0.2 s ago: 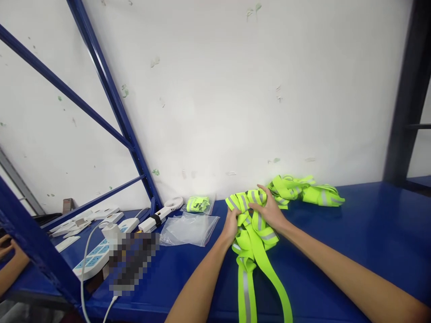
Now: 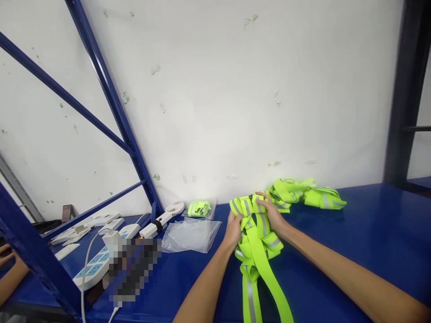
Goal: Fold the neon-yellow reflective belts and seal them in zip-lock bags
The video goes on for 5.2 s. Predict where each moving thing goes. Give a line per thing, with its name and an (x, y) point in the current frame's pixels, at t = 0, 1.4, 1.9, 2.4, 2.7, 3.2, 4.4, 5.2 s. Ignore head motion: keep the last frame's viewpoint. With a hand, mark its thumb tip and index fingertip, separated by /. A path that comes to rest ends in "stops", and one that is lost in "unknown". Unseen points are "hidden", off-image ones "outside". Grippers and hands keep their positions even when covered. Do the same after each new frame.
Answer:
neon-yellow reflective belt: (253, 230) (253, 233) (254, 230) (257, 228) (256, 225) (256, 224) stops
left hand: (243, 215)/(242, 205) (238, 205)/(241, 209) (241, 209)/(236, 201) (249, 216)/(248, 207) (252, 220)/(245, 205) (252, 220)/(248, 205) (245, 207)/(244, 203) (247, 205)/(260, 206)
right hand: (257, 200)/(253, 194) (258, 216)/(249, 199) (254, 215)/(254, 194) unknown

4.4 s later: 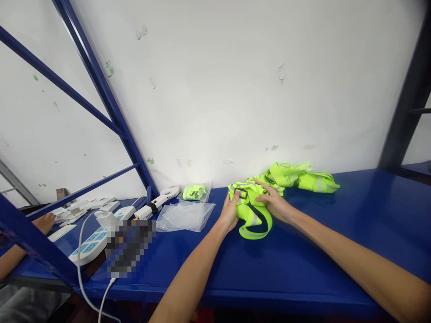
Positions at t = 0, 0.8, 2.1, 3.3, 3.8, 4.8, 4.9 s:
neon-yellow reflective belt: (249, 203) (251, 203) (253, 205) (248, 213) (248, 214) (249, 201) (250, 202)
left hand: (239, 191)/(238, 187) (242, 189)/(254, 190) (256, 216)/(250, 188) (254, 229)/(250, 203) (255, 222)/(245, 203) (207, 211)/(211, 204) (212, 212)/(214, 210)
right hand: (254, 198)/(250, 180) (249, 191)/(250, 179) (257, 202)/(249, 189) (254, 224)/(242, 192) (251, 222)/(243, 195) (251, 200)/(254, 186) (250, 200)/(253, 188)

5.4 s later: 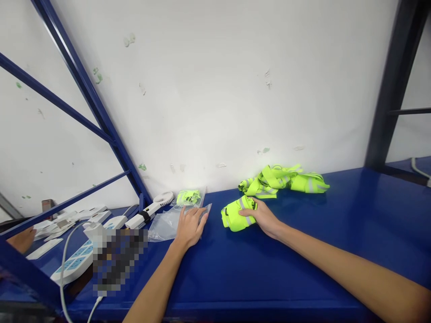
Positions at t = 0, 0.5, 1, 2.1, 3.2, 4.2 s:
neon-yellow reflective belt: (239, 214) (235, 215) (237, 213) (240, 207) (246, 202) (242, 209)
clear zip-lock bag: (177, 223) (184, 222) (183, 223) (194, 217) (212, 208) (216, 210)
left hand: (206, 215)/(208, 209) (217, 213)/(218, 202) (215, 217)/(217, 216) (226, 226)/(225, 207) (242, 218)/(232, 191) (241, 228)/(239, 197)
right hand: (239, 212)/(239, 202) (234, 213)/(235, 204) (239, 213)/(240, 196) (242, 200)/(245, 192) (246, 201)/(250, 189) (244, 208)/(243, 196)

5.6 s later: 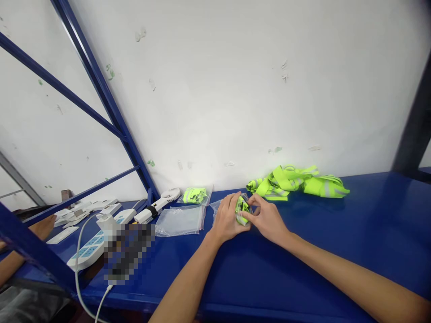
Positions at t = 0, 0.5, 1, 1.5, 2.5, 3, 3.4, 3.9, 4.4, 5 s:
neon-yellow reflective belt: (241, 210) (226, 212) (223, 217) (223, 217) (227, 226) (231, 227) (231, 226) (230, 227) stops
clear zip-lock bag: (233, 210) (231, 214) (227, 218) (227, 216) (229, 222) (233, 224) (233, 224) (232, 225) stops
left hand: (247, 222)/(243, 194) (255, 226)/(255, 202) (240, 206)/(246, 200) (238, 197)/(235, 204) (240, 195)/(241, 197) (239, 196)/(242, 200) (237, 195)/(240, 200) (239, 196)/(242, 200) (239, 196)/(241, 200) (242, 200)/(245, 204)
right hand: (242, 212)/(249, 208) (248, 218)/(246, 224) (243, 236)/(232, 217) (244, 219)/(247, 228) (248, 207)/(245, 211) stops

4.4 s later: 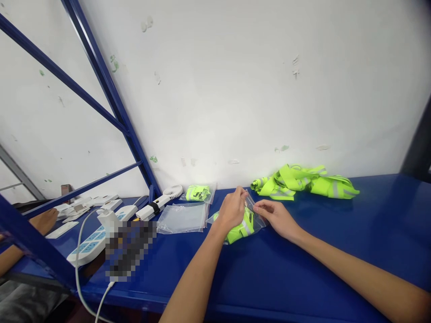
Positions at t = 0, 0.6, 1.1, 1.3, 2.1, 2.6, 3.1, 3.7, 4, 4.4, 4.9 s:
left hand: (246, 193)/(248, 198) (250, 197)/(252, 202) (253, 201)/(254, 206) (253, 202)/(254, 207) (241, 192)/(244, 198) (251, 202)/(251, 207) (253, 202)/(252, 208) (252, 201)/(251, 205) (254, 202)/(254, 206) (244, 195)/(244, 200) (238, 191)/(238, 197)

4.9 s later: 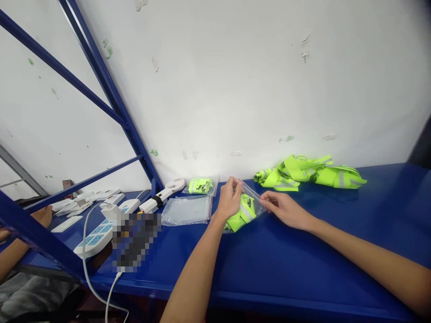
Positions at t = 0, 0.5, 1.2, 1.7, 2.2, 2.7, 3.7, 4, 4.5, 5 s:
neon-yellow reflective belt: (240, 214) (240, 213) (251, 202) (223, 178) stops
clear zip-lock bag: (243, 209) (243, 208) (251, 198) (226, 178) stops
neon-yellow reflective belt: (286, 173) (286, 173) (286, 173) (286, 173) (284, 169) (287, 168) (277, 214) (285, 241) (257, 243) (276, 244)
left hand: (242, 182)/(242, 188) (242, 182)/(242, 187) (248, 192)/(252, 188) (231, 196)/(233, 194) (246, 202)/(250, 201) (245, 202)/(250, 200) (233, 181)/(235, 176) (258, 212)/(259, 189) (233, 184)/(236, 191) (248, 192)/(253, 186)
right hand: (261, 201)/(262, 206) (259, 199)/(258, 203) (261, 188)/(259, 192) (252, 171)/(251, 170) (287, 180)/(282, 176) (258, 176)/(259, 172) (258, 180)/(254, 174) (261, 191)/(260, 200) (263, 206)/(254, 185) (269, 184)/(266, 180)

